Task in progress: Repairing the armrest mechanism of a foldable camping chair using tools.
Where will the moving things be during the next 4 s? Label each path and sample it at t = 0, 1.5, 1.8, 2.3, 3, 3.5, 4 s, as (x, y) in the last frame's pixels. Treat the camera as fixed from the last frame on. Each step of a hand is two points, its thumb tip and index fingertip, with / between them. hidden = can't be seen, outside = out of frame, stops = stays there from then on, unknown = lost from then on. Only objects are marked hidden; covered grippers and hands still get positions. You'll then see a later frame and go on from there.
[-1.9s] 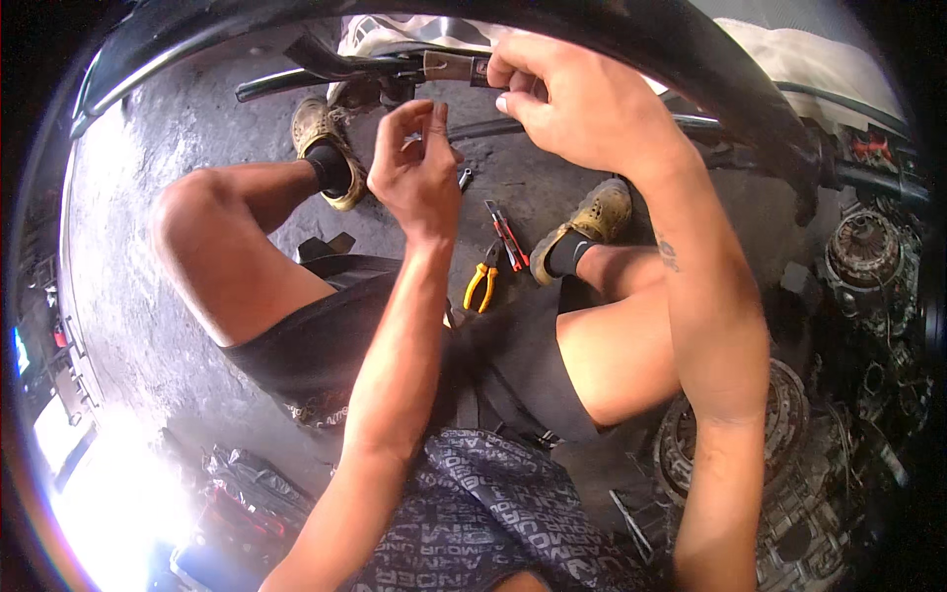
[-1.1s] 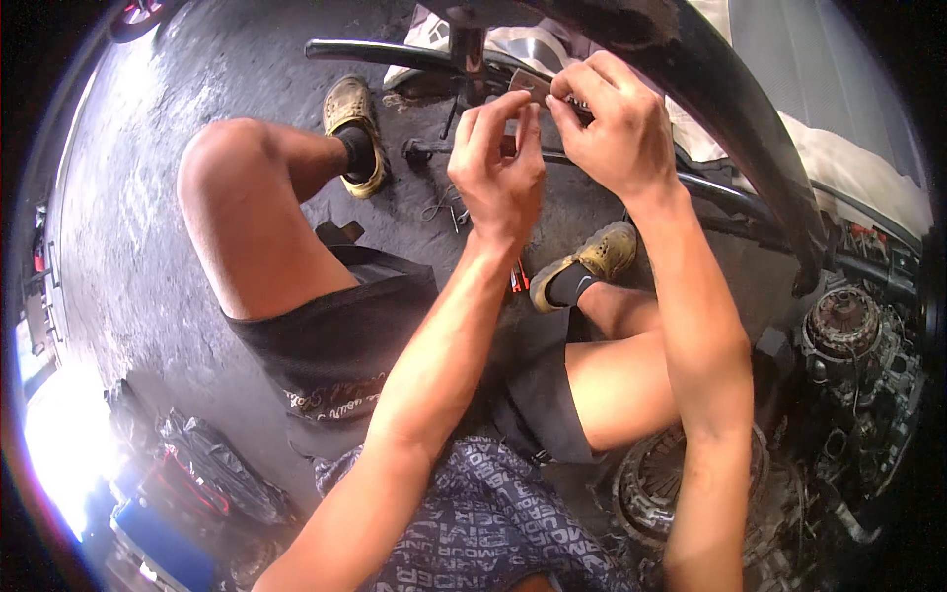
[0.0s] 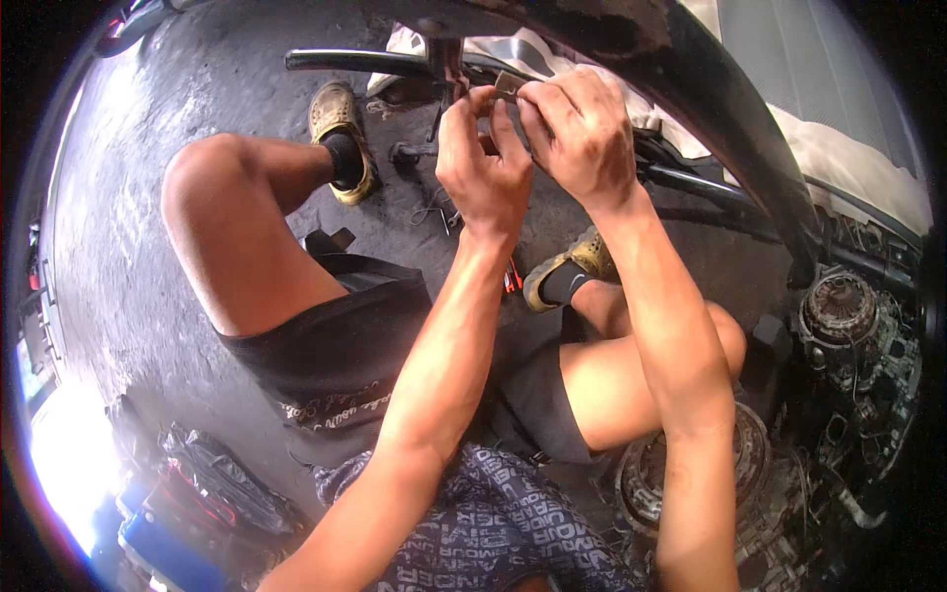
folding camping chair with black armrests: (607, 37) (604, 33) (594, 48) (600, 53) (580, 18) (590, 20) (588, 13)
left hand: (497, 105)/(492, 94) (461, 125)/(452, 129) (339, 79)/(338, 73) (461, 52)/(479, 33) (461, 79)/(472, 58) (474, 83)/(478, 67) (482, 74)/(511, 44)
right hand: (529, 110)/(530, 99) (536, 102)/(541, 94) (526, 112)/(534, 93) (531, 119)/(525, 101) (521, 104)/(529, 82) (509, 119)/(517, 114) (507, 118)/(525, 106)

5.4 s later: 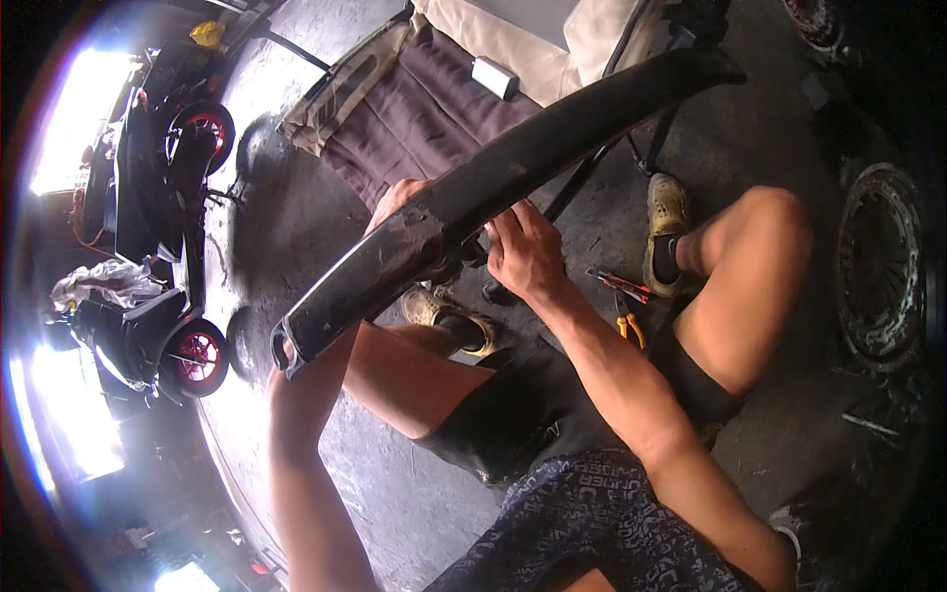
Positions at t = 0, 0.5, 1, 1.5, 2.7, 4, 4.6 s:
folding camping chair with black armrests: (459, 126) (455, 125) (461, 125) (482, 122) (477, 118) (472, 128) (467, 129)
left hand: (451, 223)/(454, 210) (452, 217)/(448, 202) (461, 219)/(462, 207) (470, 228)/(473, 219) (464, 233)/(480, 219) (466, 229)/(472, 216) (466, 229)/(473, 216)
right hand: (489, 224)/(490, 215) (487, 234)/(494, 227) (489, 232)/(494, 229) (485, 233)/(493, 230) (482, 231)/(484, 227) (465, 244)/(482, 218) (478, 241)/(484, 228)

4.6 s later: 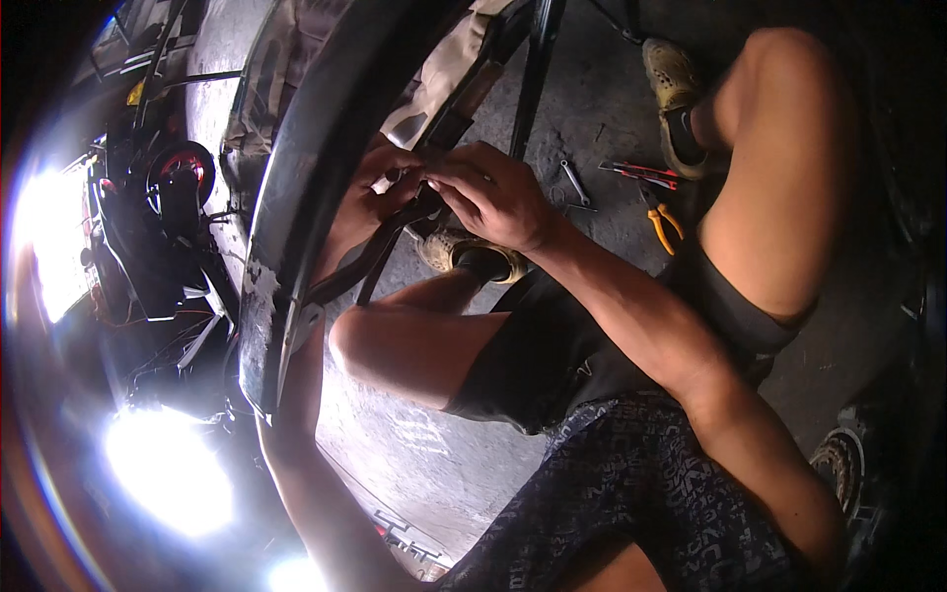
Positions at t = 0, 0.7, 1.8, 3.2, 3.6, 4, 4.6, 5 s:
folding camping chair with black armrests: (370, 74) (344, 91) (425, 101) (412, 60) (396, 65) (382, 69) (375, 76) (372, 65)
left hand: (418, 178)/(418, 162) (402, 182)/(404, 168) (448, 160)/(449, 144) (441, 140)/(449, 142) stops
right hand: (436, 185)/(433, 173) (436, 175)/(428, 168) (437, 126)/(437, 115) (425, 135)/(422, 119) (418, 119)/(421, 112) (432, 120)/(429, 115) (436, 111)/(421, 111) (433, 110)/(411, 100)

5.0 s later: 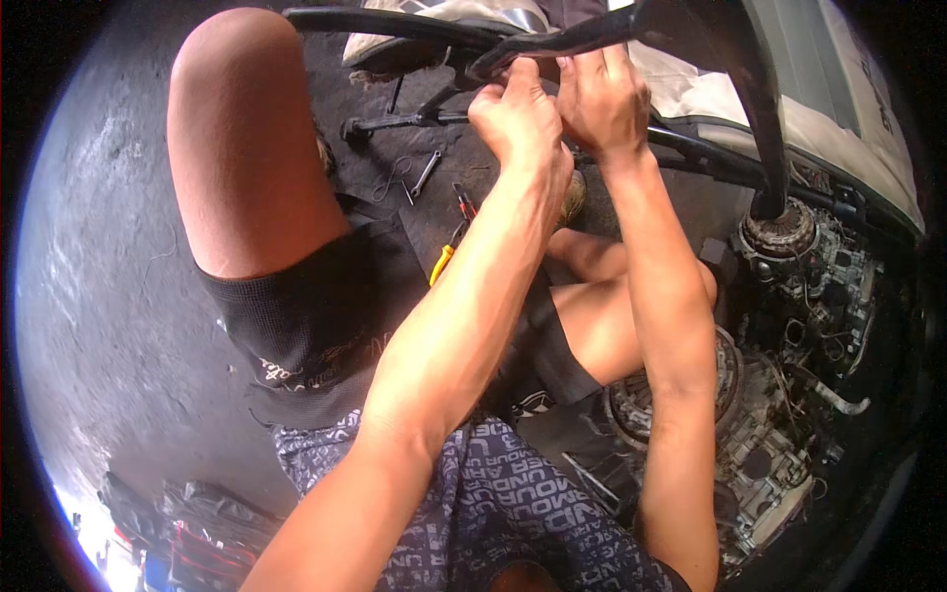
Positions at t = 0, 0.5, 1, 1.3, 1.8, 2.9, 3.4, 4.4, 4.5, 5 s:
folding camping chair with black armrests: (621, 18) (607, 10) (624, 21) (614, 23) (555, 2) outside outside outside outside outside
left hand: (522, 58)/(528, 78) (476, 112)/(482, 112) (453, 137)/(458, 138) (457, 140)/(461, 145) outside outside (371, 31)/(375, 46) outside outside outside
right hand: (560, 56)/(569, 37) (550, 82)/(544, 50) (527, 121)/(543, 66) (509, 118)/(524, 64) (500, 86)/(516, 47) (454, 112)/(495, 69) (390, 124)/(413, 109) (349, 59)/(353, 47) (305, 72)/(320, 48) (209, 54)/(241, 37)

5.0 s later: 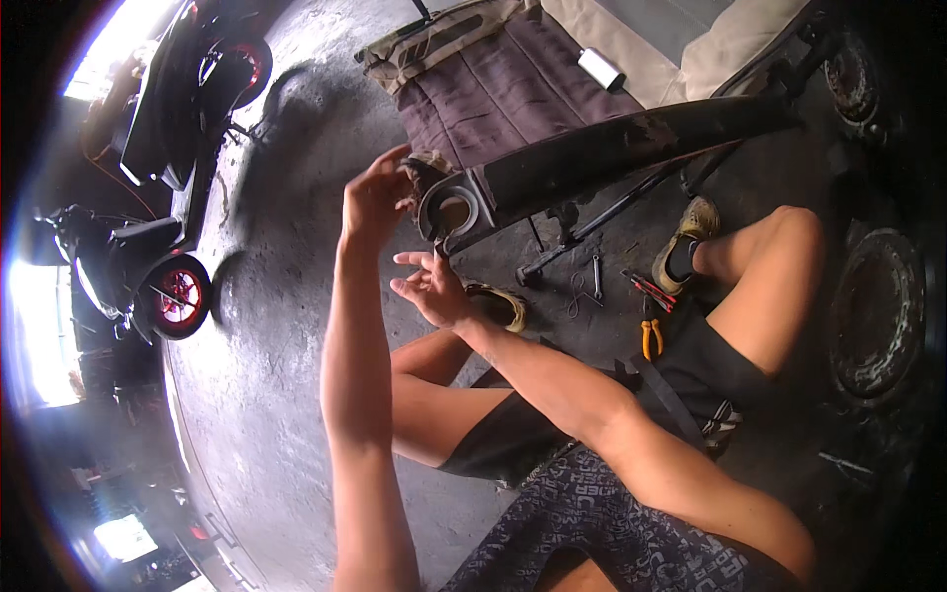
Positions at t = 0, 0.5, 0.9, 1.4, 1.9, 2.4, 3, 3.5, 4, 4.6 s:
folding camping chair with black armrests: (547, 96) (532, 104) (540, 104) (535, 109) (535, 113) (531, 123) (533, 122) (531, 118) (525, 120) (523, 123)
left hand: (399, 163)/(409, 150) (421, 235)/(418, 223) (425, 247)/(419, 244) (425, 241)/(422, 240) (434, 249)/(435, 252) (435, 266)/(438, 271) (431, 276)/(432, 271) (444, 294)/(434, 284) (462, 293)/(453, 293) (458, 274)/(479, 257)
right hand: (388, 285)/(400, 264) (388, 303)/(426, 246) (407, 315)/(432, 252) (393, 327)/(406, 300) (418, 308)/(421, 273) (437, 338)/(441, 303) (484, 268)/(482, 252) (492, 255)/(480, 246) (487, 262)/(468, 250) (486, 257)/(480, 247)

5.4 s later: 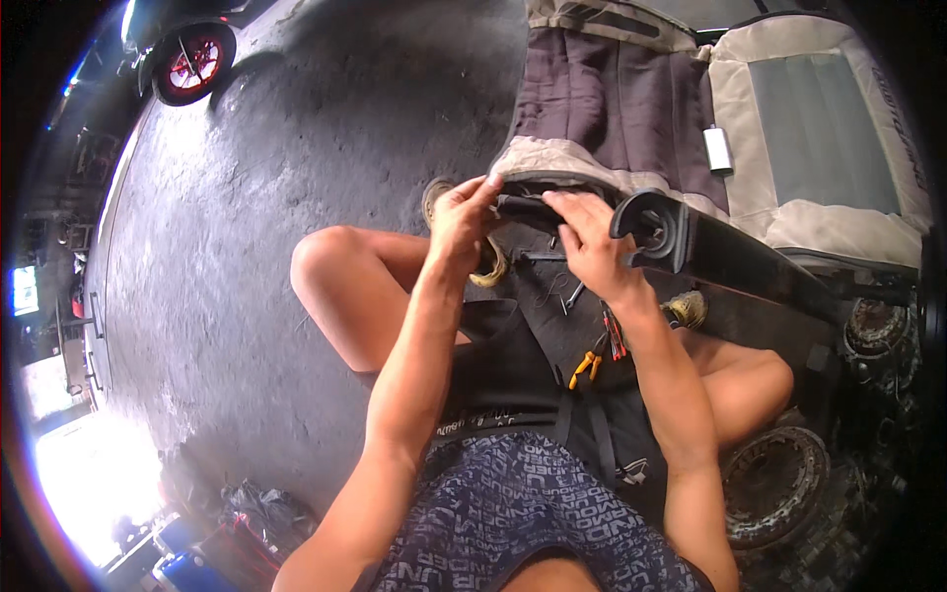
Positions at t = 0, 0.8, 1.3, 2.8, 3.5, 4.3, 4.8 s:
folding camping chair with black armrests: (658, 133) (652, 131) (653, 132) (711, 133) (709, 165) (690, 36) hidden
small white rectangular device: (718, 149) (718, 149) (718, 149) (718, 149) (751, 178) outside outside
left hand: (497, 176)/(507, 178) (481, 202)/(484, 193) (482, 214)/(481, 209) (667, 210)/(662, 213) (700, 352)/(676, 364) outside (819, 368)/(812, 375)
right hand: (566, 224)/(551, 197) (550, 204)/(545, 190) (573, 208)/(560, 194) (706, 277)/(699, 253) (750, 184)/(760, 163) outside outside

